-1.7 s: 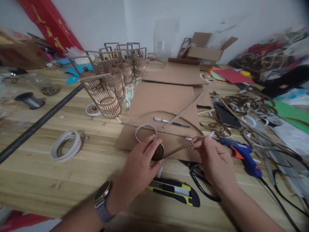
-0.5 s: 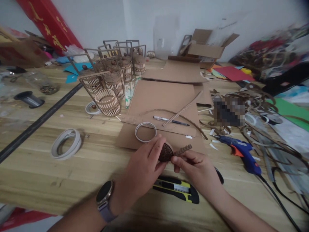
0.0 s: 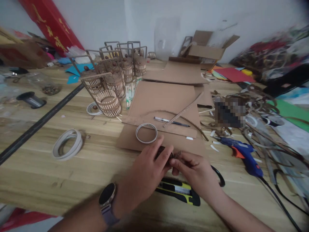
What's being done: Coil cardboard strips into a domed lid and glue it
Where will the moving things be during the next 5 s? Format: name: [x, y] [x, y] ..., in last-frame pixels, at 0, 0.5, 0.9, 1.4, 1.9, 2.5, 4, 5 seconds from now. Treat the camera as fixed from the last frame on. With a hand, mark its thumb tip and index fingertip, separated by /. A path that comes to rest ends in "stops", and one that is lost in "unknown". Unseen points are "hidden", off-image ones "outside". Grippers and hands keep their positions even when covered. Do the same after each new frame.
coiled cardboard disc: [164, 155] [166, 155] [162, 152] [160, 159] [150, 147] [154, 159] [161, 165] [162, 168]
thin white tape roll: [146, 133] [146, 133] [146, 133] [146, 133] [146, 133] [156, 137] [158, 135] [160, 133]
left hand: [166, 161]/[171, 148] [165, 160]/[165, 139] [160, 157]/[164, 139] [163, 170]/[166, 148] [149, 153]/[152, 136] [155, 170]/[161, 153] [159, 171]/[166, 151] [160, 171]/[167, 150]
right hand: [169, 159]/[175, 172] [168, 159]/[180, 171] [164, 155]/[179, 169] [171, 151]/[169, 154] [172, 146]/[171, 147] [177, 147]/[173, 138] unknown

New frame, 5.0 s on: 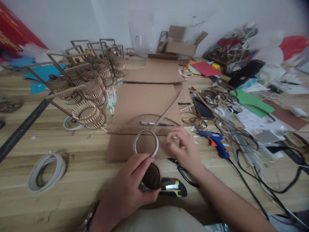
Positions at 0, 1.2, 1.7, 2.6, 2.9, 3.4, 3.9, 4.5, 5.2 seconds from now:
coiled cardboard disc: [152, 176] [148, 162] [149, 161] [149, 163] [150, 165] [150, 166] [151, 168] [148, 161] [147, 162]
thin white tape roll: [146, 144] [136, 138] stops
small piece of white tape: hidden [160, 145] [157, 158] [156, 157] [154, 159] [155, 162] [156, 166] [153, 158] [152, 158]
left hand: [151, 179]/[154, 158] [155, 171]/[151, 149] [157, 171]/[154, 149] [158, 173]/[154, 150] [159, 176]/[156, 151] [157, 175]/[155, 151] [159, 180]/[154, 149] [148, 165]/[152, 151] [149, 167]/[150, 151]
right hand: [168, 140]/[166, 143] [163, 157]/[162, 144] [159, 156]/[158, 154] [156, 160]/[157, 157] [155, 162]/[156, 156] [153, 166]/[152, 161] [154, 175]/[150, 160] [157, 165]/[155, 168] [159, 160]/[154, 165]

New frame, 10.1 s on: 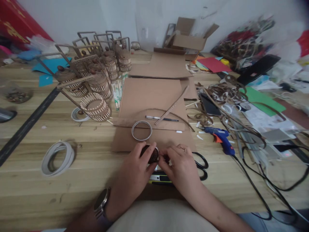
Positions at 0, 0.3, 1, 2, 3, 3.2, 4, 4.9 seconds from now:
coiled cardboard disc: [152, 155] [153, 155] [153, 156] [153, 154] [159, 160] [157, 159] [158, 154] [147, 163]
small piece of white tape: [157, 150] [158, 152] [207, 136] hidden hidden hidden hidden hidden
left hand: [152, 159]/[155, 144] [152, 159]/[156, 144] [151, 161]/[155, 144] [156, 161]/[155, 141] [158, 164]/[163, 148] [163, 171]/[162, 145] [152, 155]/[155, 154] [156, 188]/[159, 159]
right hand: [162, 153]/[162, 159] [165, 153]/[163, 159] [212, 139]/[213, 138] [171, 163]/[170, 163] [166, 157]/[173, 164] [161, 158]/[170, 155] [158, 157]/[159, 157] [167, 142]/[160, 135]

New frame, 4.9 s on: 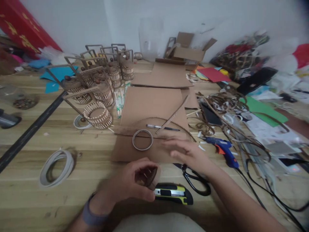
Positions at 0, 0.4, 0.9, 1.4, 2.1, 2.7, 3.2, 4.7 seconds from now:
coiled cardboard disc: [147, 176] [153, 173] [149, 161] [149, 162] [149, 161] [148, 163] [145, 168] [140, 177]
straight corrugated cardboard strip: [174, 115] [174, 113] [179, 130] [181, 150] [180, 151] [184, 152] [180, 155] [163, 154]
left hand: [157, 205]/[160, 172] [154, 193]/[160, 166] [144, 156]/[155, 157] [147, 160]/[155, 159] [146, 160]/[156, 159] [147, 161]/[155, 165] [146, 165]/[148, 163] [134, 188]/[150, 158]
right hand: [168, 154]/[161, 146] [164, 128]/[160, 126] [186, 134]/[172, 126] [158, 160]/[148, 155] [159, 159]/[150, 155] [156, 160]/[148, 156] [151, 168]/[146, 160] [155, 176]/[145, 172]

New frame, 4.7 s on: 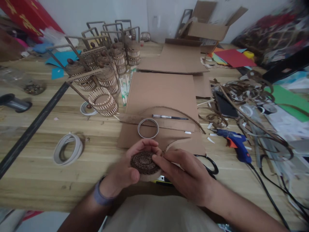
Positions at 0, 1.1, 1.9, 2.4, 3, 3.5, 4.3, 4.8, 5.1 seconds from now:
coiled cardboard disc: [146, 164] [163, 164] [161, 166] [151, 152] [152, 142] [142, 137] [151, 159] [149, 151] [153, 155]
straight corrugated cardboard strip: [175, 143] [185, 156] [184, 138] [182, 125] [176, 119] [164, 123] [206, 168] [197, 150] [199, 154]
left hand: [140, 175]/[156, 146] [153, 169]/[170, 156] [152, 169]/[160, 161] [158, 161]/[156, 140] [161, 153]/[154, 129] [150, 145]/[145, 126] [153, 172]/[162, 149] [153, 160]/[155, 139] [156, 163]/[158, 141]
right hand: [161, 165]/[151, 160] [182, 174]/[166, 172] [175, 162]/[169, 159] [166, 167]/[155, 161] [159, 146]/[159, 144] [161, 138]/[156, 131] [162, 135]/[158, 122] [168, 131]/[165, 122] [165, 131]/[161, 129]

